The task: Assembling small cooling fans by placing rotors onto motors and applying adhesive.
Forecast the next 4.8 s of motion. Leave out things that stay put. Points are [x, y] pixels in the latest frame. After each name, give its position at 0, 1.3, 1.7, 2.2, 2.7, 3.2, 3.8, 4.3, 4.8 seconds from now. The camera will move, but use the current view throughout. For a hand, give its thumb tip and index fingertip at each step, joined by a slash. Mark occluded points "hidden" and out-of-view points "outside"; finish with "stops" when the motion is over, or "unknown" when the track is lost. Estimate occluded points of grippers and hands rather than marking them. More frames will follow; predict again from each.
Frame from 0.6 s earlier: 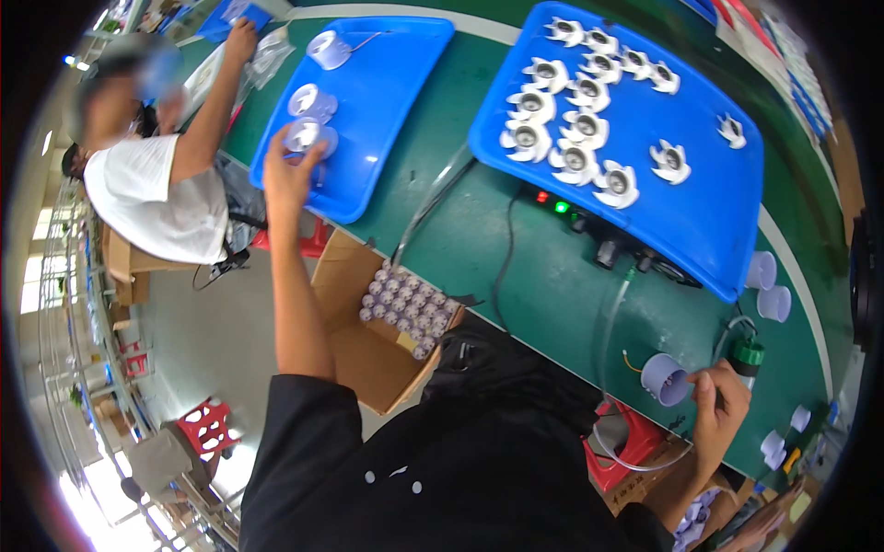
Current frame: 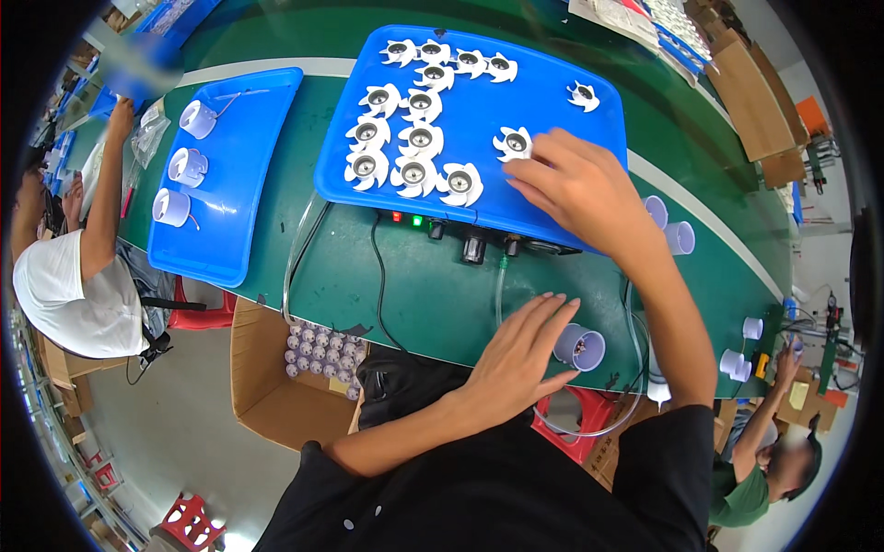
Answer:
lavender motor housing: [580, 348] [545, 325] [543, 325] [538, 323] [236, 238] [185, 212] [185, 219] stops
white fan rotor: [514, 144] [553, 324] [544, 321] [539, 319] [234, 232] hidden hidden hidden hidden
bunch of lavender motor housings: [739, 356] [739, 356] [739, 356] [739, 356] [739, 356] [739, 356] [739, 356] [742, 330] [693, 320]
left hand: [568, 370]/[573, 299] [539, 347]/[544, 298] [534, 344]/[540, 293] [528, 344]/[538, 294] [251, 246]/[216, 226] [173, 226]/[152, 218] [388, 299]/[389, 286] [398, 304]/[403, 293] [455, 346]/[466, 326]
right hand: [528, 187]/[526, 176] [572, 326]/[572, 324] [571, 327]/[572, 320] [569, 333]/[584, 354] [574, 311]/[577, 329] [554, 320]/[563, 337] [739, 370]/[756, 368] [737, 334]/[752, 324] [697, 346]/[699, 325]

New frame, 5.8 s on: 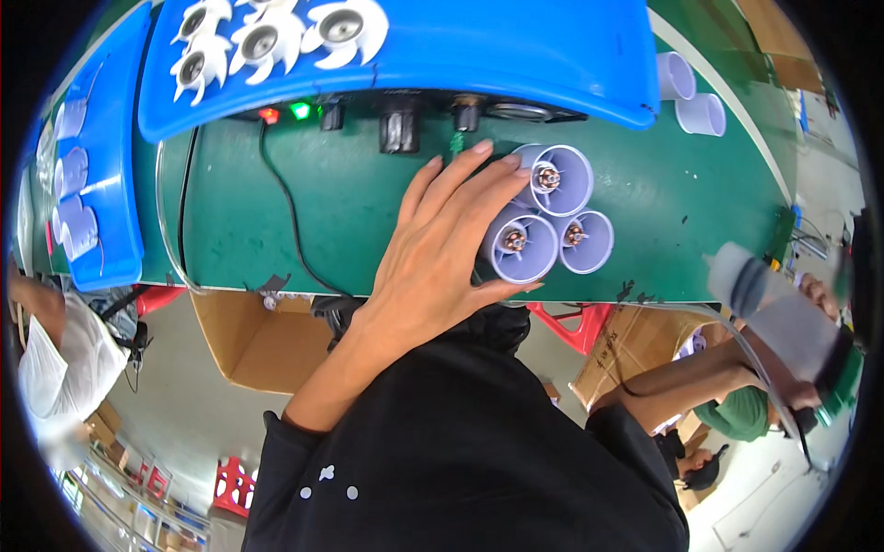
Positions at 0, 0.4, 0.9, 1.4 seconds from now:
glue syringe with green cap: [783, 324] [711, 280] [686, 287] [688, 287]
left hand: [522, 274]/[526, 177] [519, 272]/[523, 211] [518, 275]/[519, 208] unknown
right hand: [807, 374]/[839, 298] [807, 420]/[820, 282] [757, 464]/[773, 287] [753, 458]/[779, 282]

